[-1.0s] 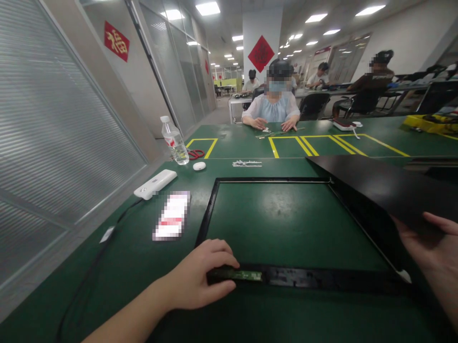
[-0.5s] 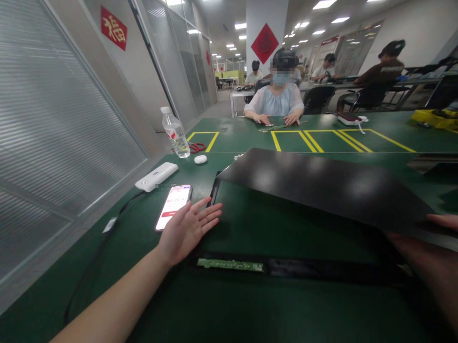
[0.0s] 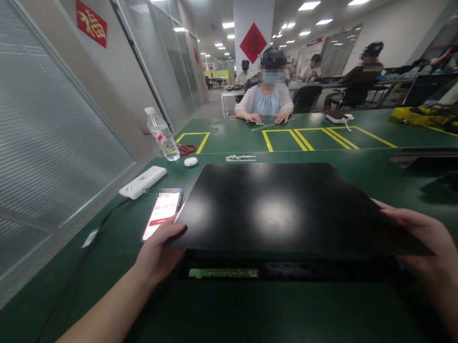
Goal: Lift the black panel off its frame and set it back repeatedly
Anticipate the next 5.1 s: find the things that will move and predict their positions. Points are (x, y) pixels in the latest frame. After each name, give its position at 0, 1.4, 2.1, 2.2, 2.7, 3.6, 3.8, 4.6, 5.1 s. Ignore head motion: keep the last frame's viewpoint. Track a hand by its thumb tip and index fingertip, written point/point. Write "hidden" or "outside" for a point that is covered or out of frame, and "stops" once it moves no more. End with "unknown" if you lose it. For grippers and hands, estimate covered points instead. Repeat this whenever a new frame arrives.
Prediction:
left hand: (188, 225)/(194, 216) (202, 226)/(200, 204) (207, 228)/(206, 207) stops
right hand: (377, 212)/(361, 203) (369, 209)/(364, 206) (370, 211)/(366, 210) (370, 211)/(366, 211) (368, 211)/(365, 214) (367, 212)/(366, 218) stops

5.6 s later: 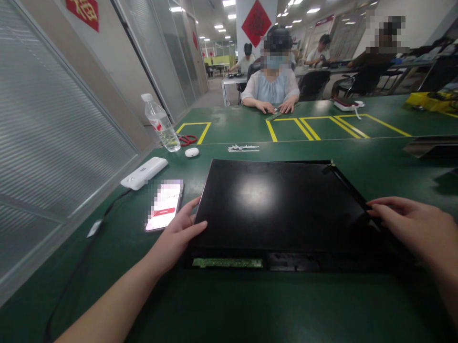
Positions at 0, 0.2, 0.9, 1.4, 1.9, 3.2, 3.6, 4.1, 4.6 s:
left hand: (211, 220)/(206, 197) (213, 220)/(206, 198) (213, 220)/(207, 197) (213, 222)/(206, 199) (212, 222)/(206, 198) (210, 223)/(209, 195) (208, 224)/(205, 198) (211, 226)/(207, 204) (215, 226)/(209, 206)

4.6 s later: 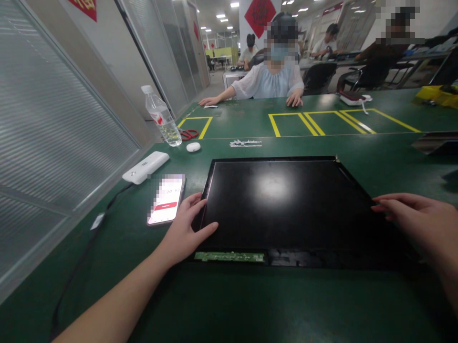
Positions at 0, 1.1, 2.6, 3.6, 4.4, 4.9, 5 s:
left hand: (217, 221)/(211, 201) (218, 222)/(211, 201) (212, 245)/(219, 212) (212, 242)/(222, 218) stops
right hand: (383, 201)/(378, 203) (386, 201)/(381, 204) (379, 203)/(377, 207) (384, 202)/(380, 204) (372, 220)/(367, 202) (373, 243)/(357, 198) (372, 243)/(355, 199)

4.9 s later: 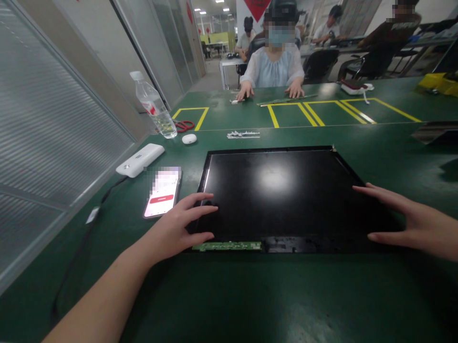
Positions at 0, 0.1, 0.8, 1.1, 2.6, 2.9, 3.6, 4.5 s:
left hand: (210, 233)/(218, 210) (210, 234)/(218, 210) (211, 234)/(218, 208) (203, 204)/(205, 186) (200, 199)/(207, 183) (202, 195)/(200, 180) (206, 197)/(203, 181) (206, 205)/(209, 192)
right hand: (367, 231)/(353, 188) (366, 231)/(352, 189) (365, 227)/(352, 191) (367, 192)/(365, 184) unknown

